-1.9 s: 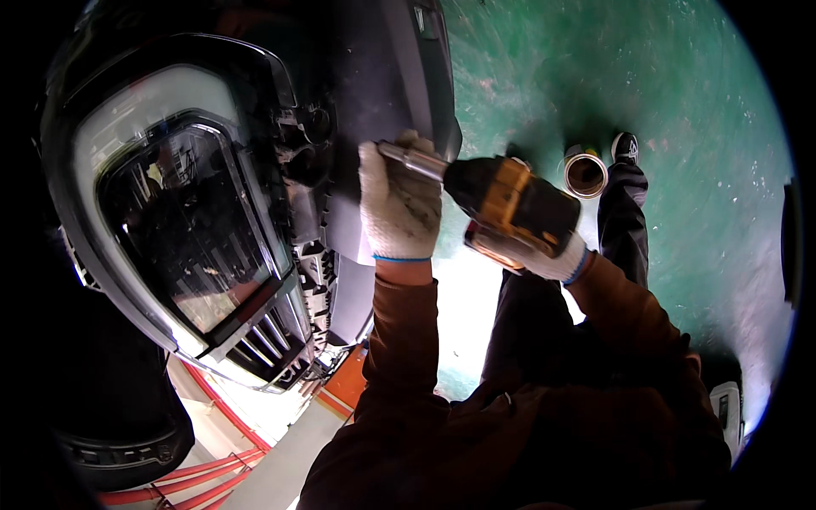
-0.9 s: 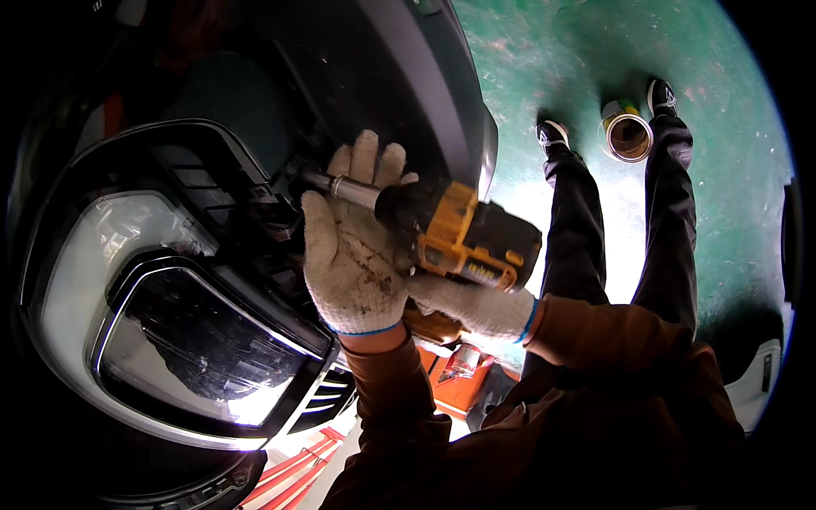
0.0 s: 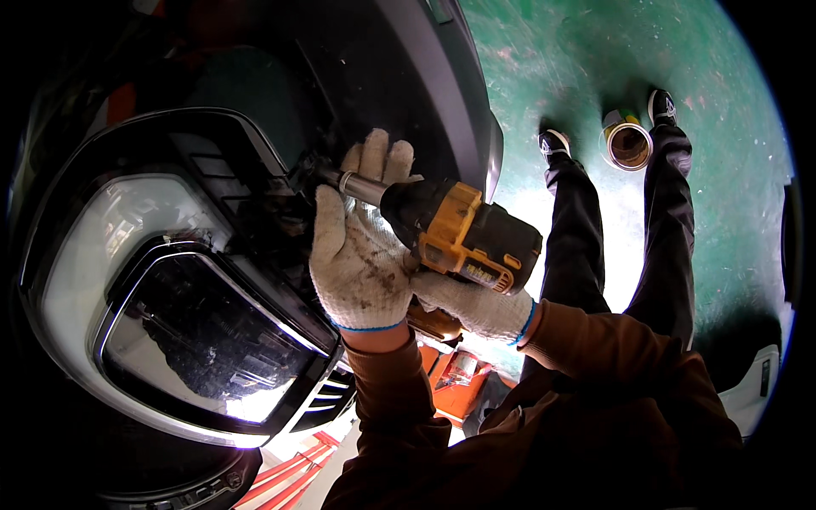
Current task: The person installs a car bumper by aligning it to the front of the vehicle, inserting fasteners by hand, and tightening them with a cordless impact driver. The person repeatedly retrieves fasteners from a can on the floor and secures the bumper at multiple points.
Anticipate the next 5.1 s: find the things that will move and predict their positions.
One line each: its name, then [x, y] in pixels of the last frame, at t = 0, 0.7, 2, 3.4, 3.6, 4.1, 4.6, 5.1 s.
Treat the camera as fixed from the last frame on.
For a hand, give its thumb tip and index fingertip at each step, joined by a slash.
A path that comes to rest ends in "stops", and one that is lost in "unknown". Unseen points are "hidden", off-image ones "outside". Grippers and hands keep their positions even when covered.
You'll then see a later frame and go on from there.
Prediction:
yellow and black cordless impact driver: [459, 233] [547, 245] [704, 77] [719, 116] [719, 118] [715, 186] [740, 266] hidden
small metal bolt: hidden hidden hidden hidden hidden [639, 158] [694, 447] outside
left hand: [314, 194]/[360, 147] [398, 224]/[444, 189] [590, 196]/[590, 199] [617, 145]/[610, 140] [628, 147]/[628, 147] [632, 165]/[637, 146] [656, 457]/[689, 453] [347, 508]/[333, 506]
right hand: [416, 296]/[412, 283] [504, 309]/[503, 296] [695, 84]/[697, 74] [697, 107]/[701, 104] [700, 107]/[702, 104] [694, 178]/[698, 168] [715, 370]/[736, 343] unknown

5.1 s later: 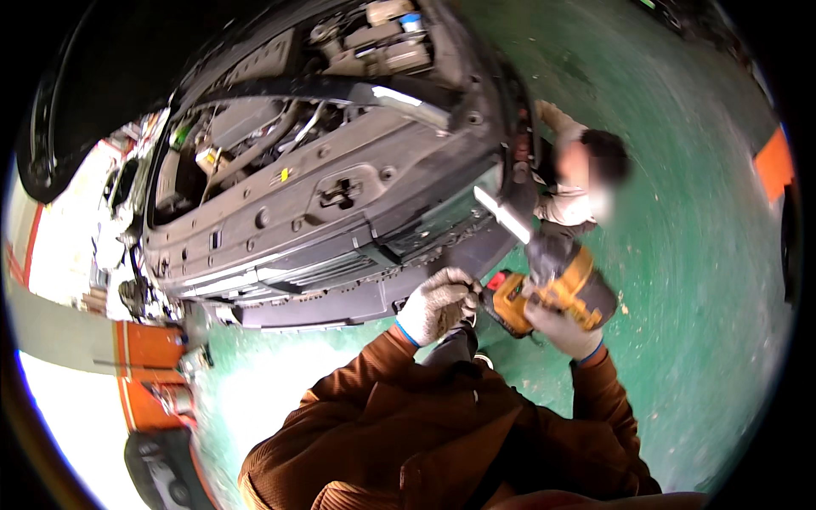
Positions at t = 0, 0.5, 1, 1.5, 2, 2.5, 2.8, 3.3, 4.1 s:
yellow and black cordless impact driver: [565, 278] [298, 139] [251, 199] [231, 176] [284, 198] [274, 179] [282, 181] [282, 181] hidden
long glossy black trim strip: [331, 89] [331, 89] [331, 89] [331, 89] [331, 89] [331, 89] [331, 89] [342, 105] [324, 109]
small metal bolt: [472, 288] [266, 212] [231, 212] hidden hidden hidden hidden [500, 125] [494, 121]
left hand: [462, 289]/[468, 282] [261, 222]/[258, 212] [223, 229]/[219, 221] [201, 198]/[200, 190] [260, 219]/[261, 215] [293, 198]/[296, 186] [377, 141]/[377, 139] [368, 117]/[371, 113] [363, 106]/[332, 102]
right hand: [530, 309]/[529, 288] [283, 176]/[285, 151] [261, 208]/[265, 188] [245, 196]/[253, 188] [275, 199]/[297, 203] [309, 196]/[283, 181] [472, 141]/[466, 124] [504, 126]/[500, 130] [500, 122]/[494, 124]

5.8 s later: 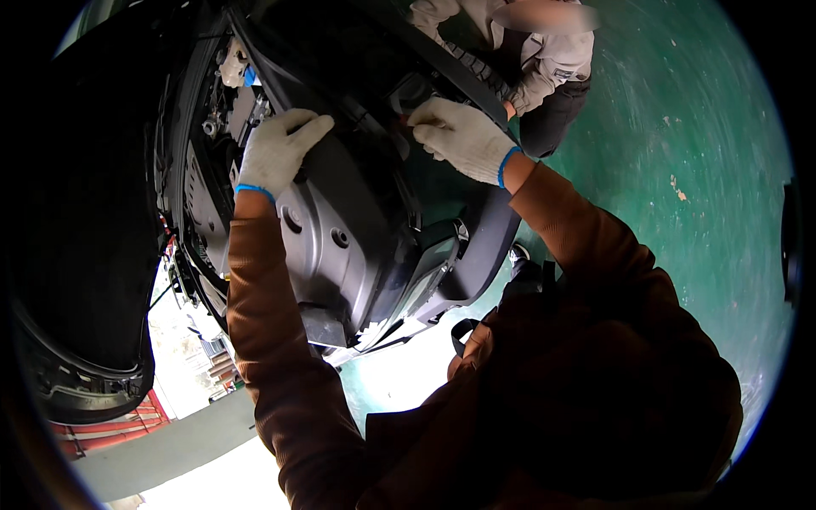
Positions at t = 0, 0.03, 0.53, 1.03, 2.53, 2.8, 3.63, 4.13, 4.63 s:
yellow and black cordless impact driver: [279, 330] [279, 330] [279, 330] [279, 330] [279, 330] [279, 330] [279, 330] [279, 330] [287, 307]
left hand: [327, 120]/[318, 121] [327, 120]/[317, 122] [321, 122]/[313, 122] [322, 127]/[313, 127] [301, 124]/[300, 128] [304, 124]/[303, 127] [323, 127]/[315, 124] [246, 315]/[249, 319] [292, 318]/[284, 313]
right hand: [417, 135]/[411, 134] [411, 136]/[404, 131] [362, 150]/[356, 139] [359, 149]/[359, 142] [358, 156]/[359, 145] [361, 151]/[356, 140] [395, 136]/[369, 119] [393, 156]/[383, 148] [321, 376]/[303, 363]

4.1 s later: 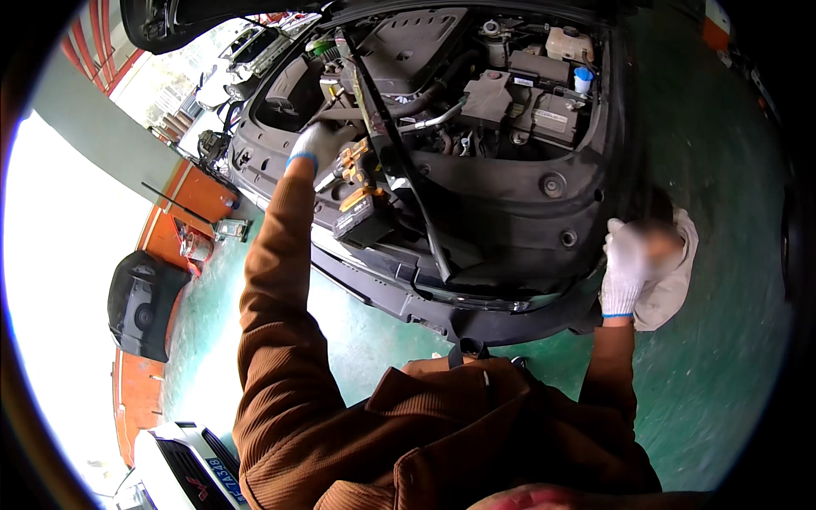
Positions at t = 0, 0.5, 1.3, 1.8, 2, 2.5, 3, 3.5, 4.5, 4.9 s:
yellow and black cordless impact driver: [358, 176] [361, 173] [293, 263] [640, 314] [665, 315] [661, 271] [663, 224] [657, 176] [653, 177] [651, 178]
left hand: [359, 134]/[341, 137] [349, 182]/[347, 172] [266, 222]/[256, 194] [643, 276]/[674, 227] [599, 155]/[564, 123] [576, 119]/[559, 127] [582, 137]/[567, 135] [583, 123]/[566, 123] [588, 128]/[567, 127] [575, 110]/[561, 109]
right hand: [609, 236]/[610, 226] [384, 261]/[381, 232] [330, 304]/[318, 257] [599, 334]/[595, 314] [638, 328]/[631, 314] [637, 280]/[627, 275] [643, 249]/[643, 259] [645, 213]/[651, 220] stops

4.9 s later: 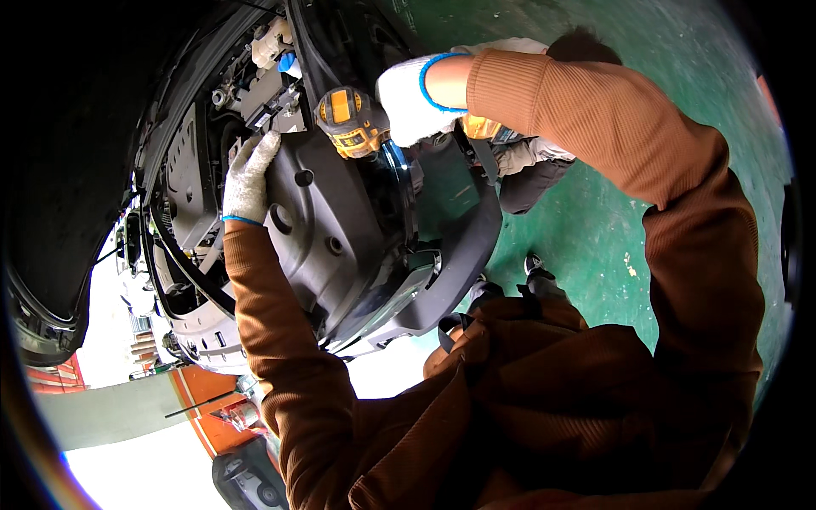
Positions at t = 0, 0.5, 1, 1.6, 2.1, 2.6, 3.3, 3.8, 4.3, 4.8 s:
yellow and black cordless impact driver: [353, 122] [354, 134] [356, 136] [374, 148] [486, 156] [493, 270] [512, 378] [519, 399] [514, 404] [514, 404]
left hand: [269, 135]/[274, 133] [255, 138]/[262, 132] [253, 137]/[259, 132] [278, 133]/[282, 132] [313, 136]/[309, 137] [467, 323]/[431, 297] [522, 387]/[505, 387] [525, 397]/[522, 406] [523, 403]/[521, 413] [536, 340]/[538, 339]
right hand: [410, 139]/[423, 129] [411, 137]/[415, 124] [409, 124]/[407, 116] [428, 146]/[430, 138] [477, 194]/[471, 190] [504, 302]/[485, 293] [527, 353]/[517, 347] [520, 346]/[520, 341] [510, 348]/[509, 343] [506, 343]/[505, 339]

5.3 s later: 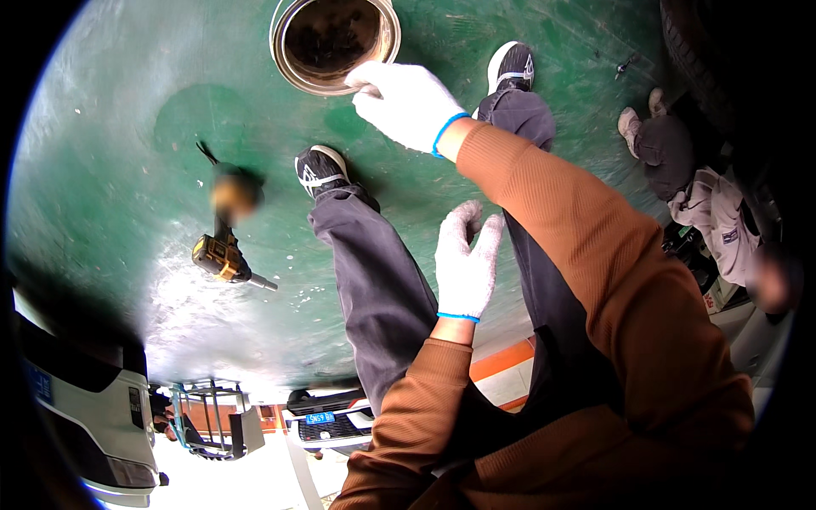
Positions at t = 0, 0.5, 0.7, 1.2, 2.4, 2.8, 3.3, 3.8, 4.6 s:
left hand: [497, 221]/[479, 207] [495, 222]/[480, 206] [492, 221]/[477, 204] [495, 217]/[477, 204] [499, 213]/[484, 201] [500, 211]/[481, 197] [495, 209]/[478, 193] [496, 209]/[481, 193] [474, 197]/[461, 186]
right hand: [362, 97]/[356, 81] [320, 46]/[317, 40] [324, 37]/[325, 38] [382, 89]/[371, 82] [394, 120]/[390, 112] [350, 35]/[345, 31] [350, 22]/[357, 15] [350, 24]/[361, 17] [335, 35]/[345, 23]

